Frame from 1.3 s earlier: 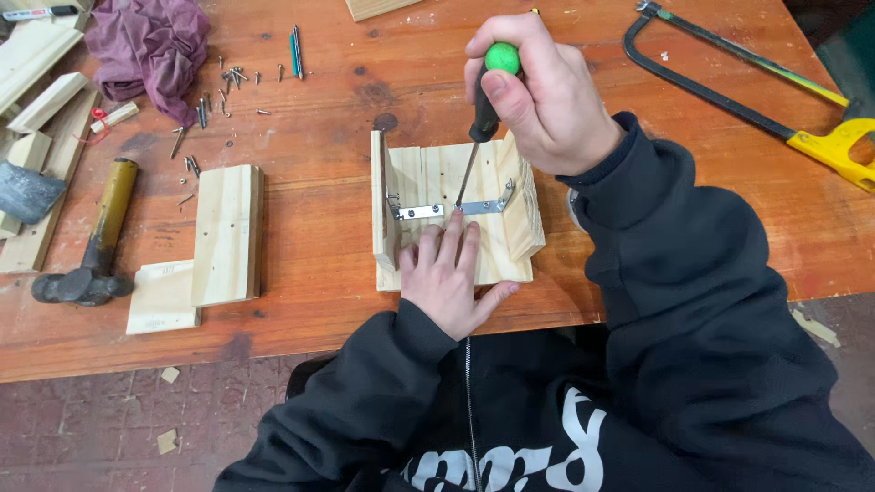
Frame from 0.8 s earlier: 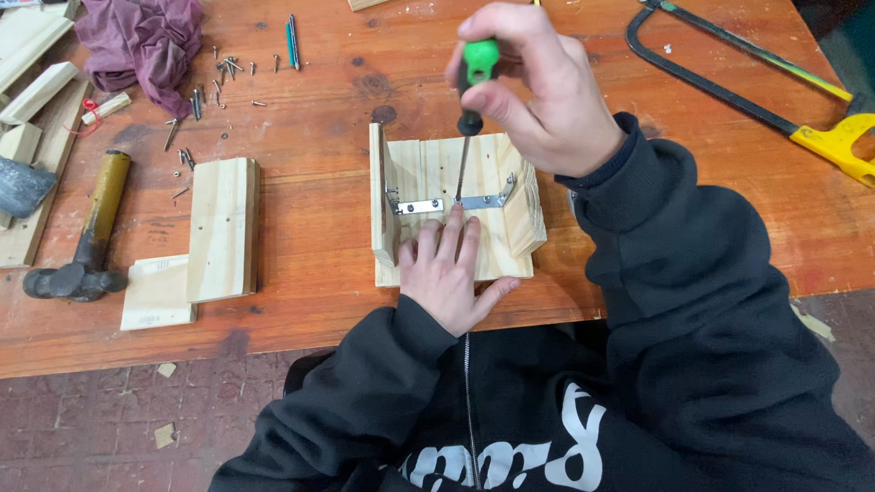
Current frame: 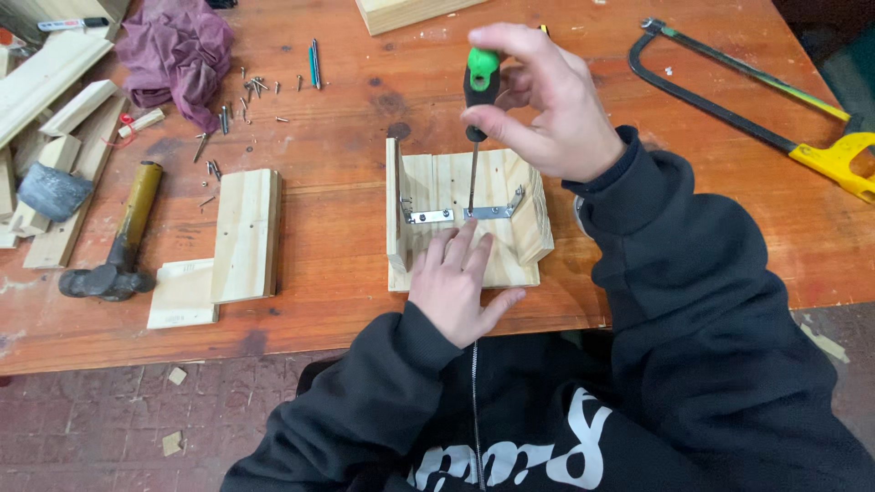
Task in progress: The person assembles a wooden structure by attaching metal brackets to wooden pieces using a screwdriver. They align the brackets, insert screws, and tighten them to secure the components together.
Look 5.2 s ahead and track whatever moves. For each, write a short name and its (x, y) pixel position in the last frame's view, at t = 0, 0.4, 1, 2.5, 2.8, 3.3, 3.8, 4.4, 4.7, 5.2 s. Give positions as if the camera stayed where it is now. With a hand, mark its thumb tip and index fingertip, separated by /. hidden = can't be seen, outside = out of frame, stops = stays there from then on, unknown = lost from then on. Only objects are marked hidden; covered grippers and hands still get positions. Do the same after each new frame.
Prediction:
left hand: (523, 293)/(487, 239) (468, 139)/(455, 97) (472, 156)/(475, 120) (470, 170)/(479, 169) (482, 176)/(473, 172) (480, 173)/(474, 172) (484, 174)/(476, 176) (477, 172)/(478, 171) (476, 168)/(481, 178) (466, 177)/(476, 189)
right hand: (465, 116)/(477, 42) (478, 117)/(464, 57) (476, 100)/(506, 40) (478, 114)/(485, 65) (466, 128)/(465, 68) (481, 122)/(472, 64) (484, 123)/(483, 73) (474, 121)/(475, 57) (458, 107)/(480, 59) (465, 87)/(477, 67)

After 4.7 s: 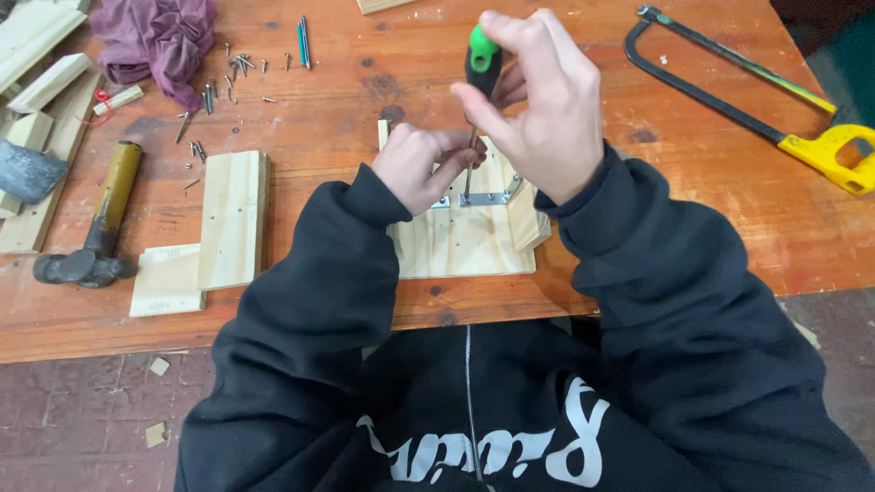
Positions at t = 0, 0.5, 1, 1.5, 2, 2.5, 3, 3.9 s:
green and black screwdriver: (479, 98) (482, 117) (474, 114) (484, 115) (615, 193) (571, 206) (564, 213) (562, 212)
left hand: (473, 149)/(478, 160) (463, 159)/(472, 171) (474, 158)/(476, 155) (470, 161)/(473, 158) (420, 195)/(400, 163) (429, 229)/(399, 175) (435, 245)/(390, 182) (316, 275)/(263, 239)
right hand: (458, 81)/(484, 28) (467, 60)/(480, 37) (467, 68)/(452, 46) (466, 63)/(488, 32) (611, 209)/(619, 201) (559, 230)/(559, 220) (555, 244)/(559, 228) (725, 220)/(775, 189)

